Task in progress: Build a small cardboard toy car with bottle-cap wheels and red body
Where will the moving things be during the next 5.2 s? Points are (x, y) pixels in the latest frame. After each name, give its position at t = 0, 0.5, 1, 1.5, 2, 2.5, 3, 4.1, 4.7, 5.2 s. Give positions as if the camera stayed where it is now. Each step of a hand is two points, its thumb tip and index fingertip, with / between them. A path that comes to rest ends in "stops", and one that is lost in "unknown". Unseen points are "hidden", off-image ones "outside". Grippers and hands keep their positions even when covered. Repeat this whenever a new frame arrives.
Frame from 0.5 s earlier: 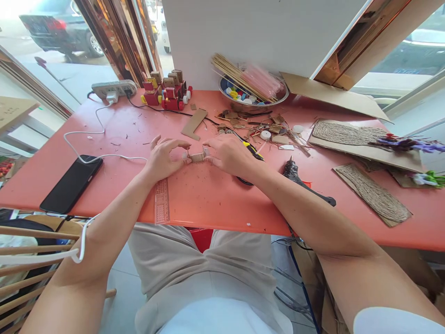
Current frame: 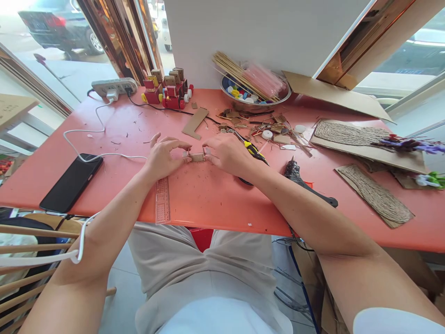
small metal ring: hidden hidden hidden (231, 132) (231, 132) (231, 132) (231, 132) (209, 195) (205, 180) (201, 177)
black hot glue gun: (299, 179) (299, 179) (299, 179) (299, 179) (299, 179) (299, 179) (299, 179) (299, 179) (325, 166) (252, 160)
left hand: (187, 158)/(191, 150) (186, 157)/(190, 151) (187, 156)/(188, 148) (164, 134)/(166, 136) (175, 108)/(175, 120) (162, 116)/(159, 126) (171, 124)/(172, 135) (218, 180)/(215, 180) (208, 164)/(204, 164) (202, 155)/(196, 157)
right hand: (202, 155)/(198, 152) (203, 156)/(199, 149) (204, 154)/(197, 137) (247, 135)/(244, 144) (291, 150)/(279, 150) (259, 193)/(247, 187) (238, 139)/(231, 140) (271, 186)/(256, 182) (300, 179)/(299, 177) (248, 178)/(232, 209)

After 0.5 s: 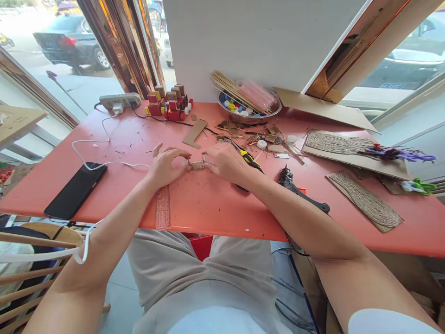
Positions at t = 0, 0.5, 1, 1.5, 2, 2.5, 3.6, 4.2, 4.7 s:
small metal ring: hidden hidden (228, 142) (228, 142) (228, 142) (228, 142) (208, 202) (204, 187) (200, 184)
black hot glue gun: (293, 186) (293, 186) (293, 186) (293, 186) (293, 186) (293, 186) (293, 186) (313, 174) (246, 168)
left hand: (186, 165)/(190, 159) (187, 165)/(189, 156) (166, 144)/(168, 146) (177, 120)/(177, 131) (164, 127)/(161, 136) (173, 135)/(174, 145) (216, 186)/(214, 187) (207, 171)/(203, 172) (202, 164)/(196, 165)
right hand: (202, 164)/(199, 158) (203, 162)/(197, 147) (243, 145)/(240, 153) (283, 159)/(273, 158) (255, 200)/(244, 194) (235, 148)/(229, 149) (266, 192)/(252, 188) (293, 186)/(292, 184) (243, 184)/(230, 214)

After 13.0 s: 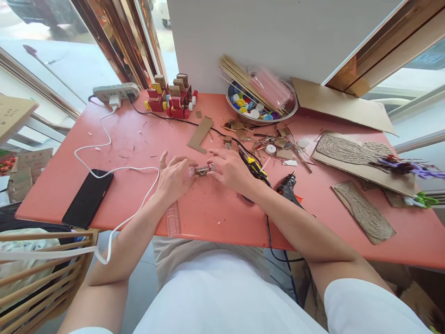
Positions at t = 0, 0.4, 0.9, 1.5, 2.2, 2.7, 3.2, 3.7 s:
small L-shaped cardboard piece: (201, 134) (201, 134) (201, 134) (201, 134) (197, 139) (204, 121) (201, 143) (200, 147)
left hand: (191, 170)/(195, 167) (190, 172)/(196, 165) (189, 171)/(195, 165) (189, 169)/(194, 162) (173, 160)/(178, 157) (175, 161)/(178, 158) (177, 162)/(179, 160) (192, 174)/(191, 156)
right hand: (206, 171)/(202, 168) (205, 171)/(202, 167) (204, 171)/(202, 164) (288, 178)/(282, 166) (204, 132)/(190, 134) (206, 127)/(201, 129) (204, 148)/(202, 155) (203, 151)/(203, 159)

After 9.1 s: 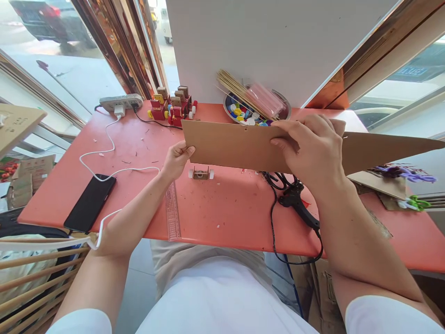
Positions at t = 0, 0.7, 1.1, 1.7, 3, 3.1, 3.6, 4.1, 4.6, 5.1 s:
small cardboard car chassis with white cap wheels: (201, 174) (201, 174) (201, 174) (201, 174) (201, 174) (201, 174) (201, 174) (190, 171) stops
small metal ring: (200, 175) (200, 175) (200, 175) (200, 175) (200, 175) (200, 175) (200, 175) (190, 172) stops
long cardboard sheet: (285, 147) (250, 99) (198, 33) (177, 45) (281, 128) (286, 138) (287, 145) (277, 147) (270, 147) (270, 147)
left hand: (197, 147)/(198, 147) (201, 120)/(195, 128) (181, 112)/(181, 115) (176, 126)/(179, 120) (201, 130)/(194, 130) (203, 125)/(201, 118) (193, 180)/(192, 165) (183, 174)/(185, 168) (177, 174)/(175, 159) (184, 176)/(184, 162)
right hand: (272, 132)/(266, 126) (245, 42)/(229, 85) (260, 101)/(262, 72) (234, 134)/(240, 145) (251, 117)/(250, 118) (256, 126)/(255, 131) (263, 133)/(269, 137) (240, 137)/(242, 142) (231, 139)/(230, 143) (236, 138)/(237, 142)

